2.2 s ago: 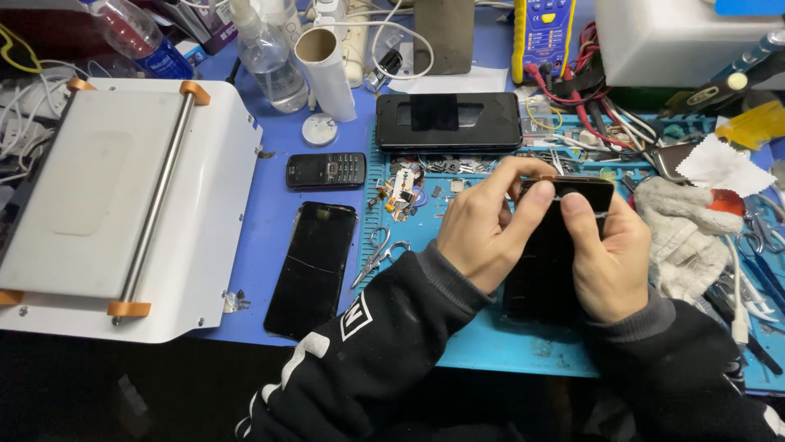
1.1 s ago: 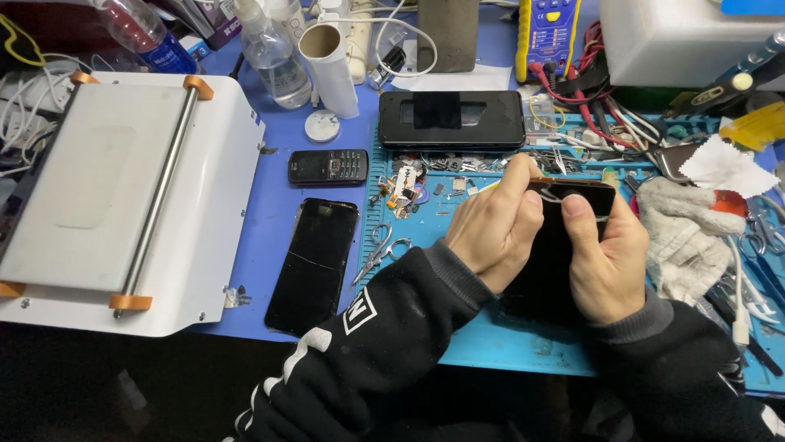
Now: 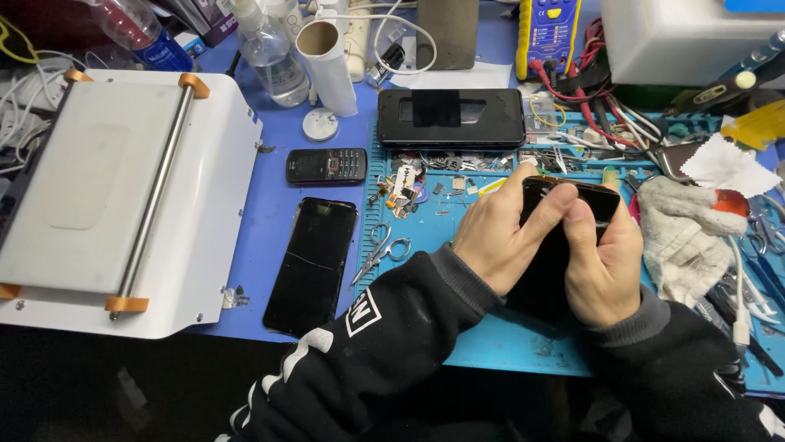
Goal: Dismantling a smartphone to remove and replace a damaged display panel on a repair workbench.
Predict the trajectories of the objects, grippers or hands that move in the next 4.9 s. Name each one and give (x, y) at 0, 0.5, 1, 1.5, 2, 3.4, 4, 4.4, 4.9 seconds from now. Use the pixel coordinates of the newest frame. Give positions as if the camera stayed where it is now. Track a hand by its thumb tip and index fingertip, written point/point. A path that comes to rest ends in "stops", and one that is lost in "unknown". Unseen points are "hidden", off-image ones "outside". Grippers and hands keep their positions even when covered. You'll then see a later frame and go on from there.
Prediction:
left hand: (572, 194)/(546, 189) (545, 199)/(539, 175) (561, 195)/(540, 190) (576, 203)/(543, 201) (548, 192)/(535, 190) (550, 195)/(536, 191) (559, 197)/(539, 195) (548, 201)/(549, 192) (550, 190)/(534, 195)

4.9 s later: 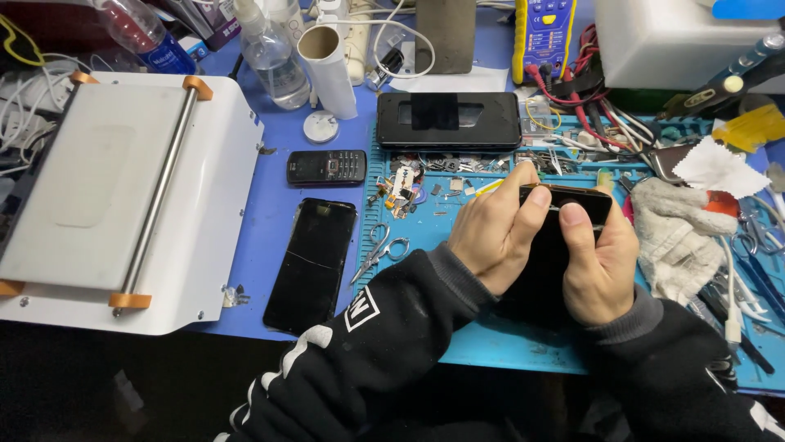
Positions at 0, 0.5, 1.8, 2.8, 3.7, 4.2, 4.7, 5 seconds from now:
black phone display panel with wrinkled film: (546, 258) (545, 257) (558, 240) (552, 257) (554, 264) (552, 266) (545, 239) (558, 219)
left hand: (545, 190)/(530, 195) (555, 199)/(533, 196) (535, 188)/(521, 204) (544, 198)/(536, 205) (553, 203)/(538, 216) (546, 199)/(536, 216) (522, 164)/(538, 161) (548, 188)/(543, 183)
right hand: (571, 211)/(560, 200) (569, 208)/(555, 192) (603, 198)/(591, 178) (577, 194)/(569, 181) (572, 197)/(579, 194) (571, 200)/(575, 190) (571, 204)/(555, 167) (578, 181)/(559, 153)

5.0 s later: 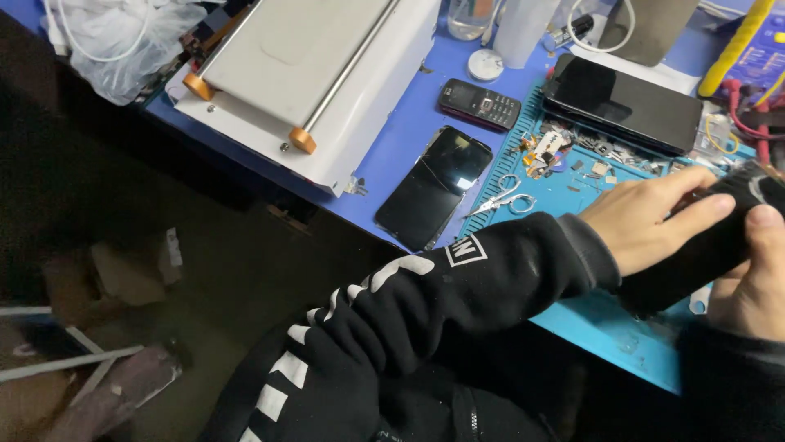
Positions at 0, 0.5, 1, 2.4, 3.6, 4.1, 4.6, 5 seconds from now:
black phone display panel with wrinkled film: (709, 246) (674, 266) (695, 265) (681, 271) (685, 266) stops
left hand: (725, 208)/(709, 203) (724, 207)/(689, 201) (728, 198)/(712, 198) (735, 198)/(712, 208) (758, 210)/(727, 203) (727, 191)/(719, 177) (734, 196)/(698, 207) (765, 211)/(721, 201)
right hand: (761, 214)/(745, 178) (714, 235)/(726, 212) (731, 237)/(747, 224) (734, 230)/(740, 215) (732, 231)/(744, 220) (734, 231)/(748, 218) stops

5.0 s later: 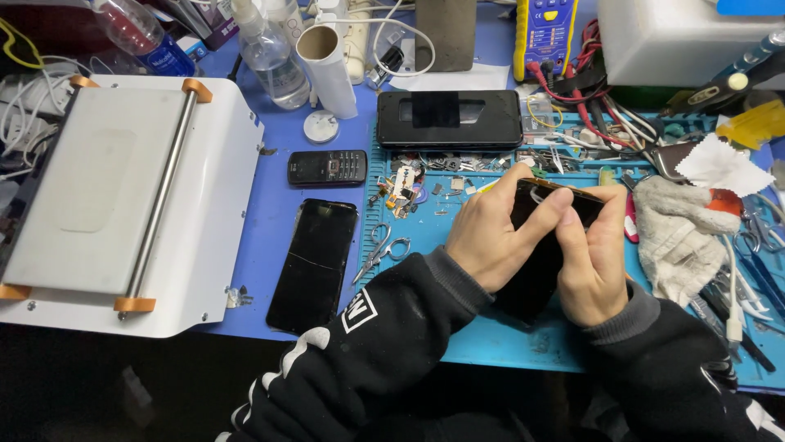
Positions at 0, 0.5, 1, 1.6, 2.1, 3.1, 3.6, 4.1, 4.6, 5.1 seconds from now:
left hand: (564, 197)/(539, 192) (530, 185)/(534, 184) (561, 192)/(548, 186) (537, 196)/(542, 191) (558, 198)/(548, 219) (544, 195)/(532, 207) (538, 198)/(534, 209) (547, 201)/(541, 185) (550, 193)/(541, 194) (542, 195)/(540, 185)
right hand: (566, 215)/(574, 198) (564, 210)/(572, 193) (567, 210)/(573, 195) (569, 211)/(577, 195) (568, 212)/(577, 198) (579, 211)/(589, 193) (578, 210)/(588, 191) (580, 212)/(593, 197) (573, 214)/(587, 197) (568, 214)/(584, 199)

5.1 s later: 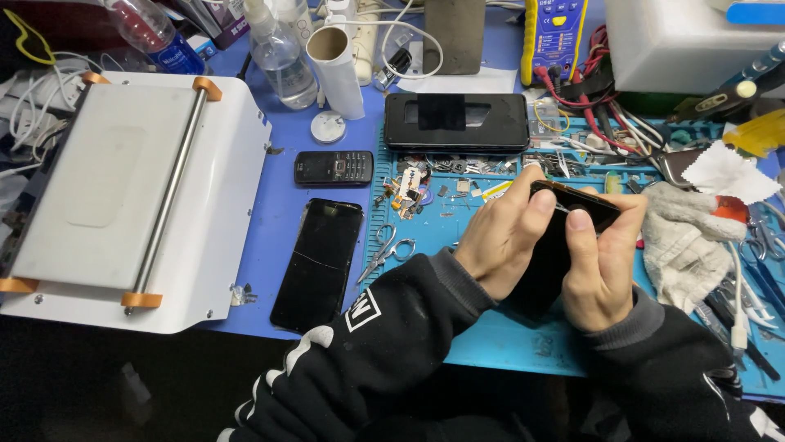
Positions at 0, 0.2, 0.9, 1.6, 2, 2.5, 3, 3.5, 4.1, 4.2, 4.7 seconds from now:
left hand: (549, 198)/(547, 187) (561, 196)/(544, 198) (564, 202)/(546, 198) (568, 204)/(548, 201) (557, 213)/(545, 197) (564, 200)/(550, 198) (552, 214)/(551, 194) (559, 206)/(550, 193) (570, 200)/(549, 198) (567, 199)/(549, 197) (543, 195)/(542, 198)

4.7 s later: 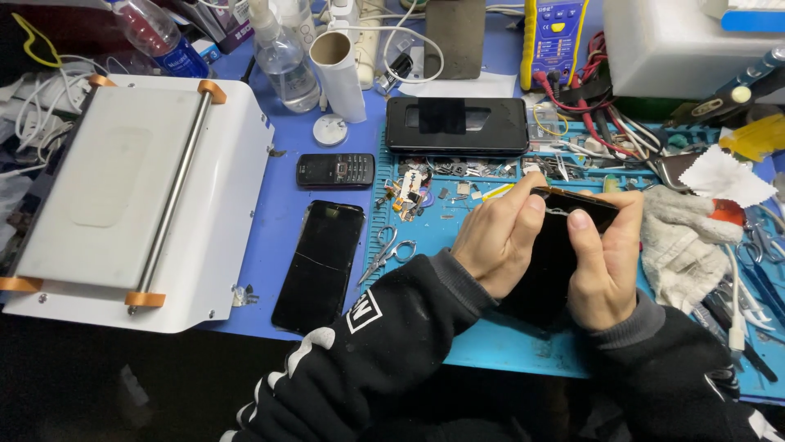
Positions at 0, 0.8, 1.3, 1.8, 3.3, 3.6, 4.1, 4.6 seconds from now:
black phone display panel with wrinkled film: (551, 260) (556, 261) (562, 263) (562, 270) (581, 216) (549, 204) (547, 164) (476, 191)
left hand: (541, 197)/(540, 199) (557, 194)/(528, 203) (540, 185)/(529, 200) (556, 207)/(540, 211) (559, 276)/(585, 161) (528, 244)/(575, 153) (510, 171)/(489, 124) (453, 139)/(478, 99)
right hand: (578, 218)/(589, 199) (586, 213)/(595, 190) (589, 215)/(596, 196) (600, 224)/(592, 206) (634, 186)/(649, 197) (610, 194)/(638, 159) (618, 196)/(640, 177) (532, 243)/(545, 221)

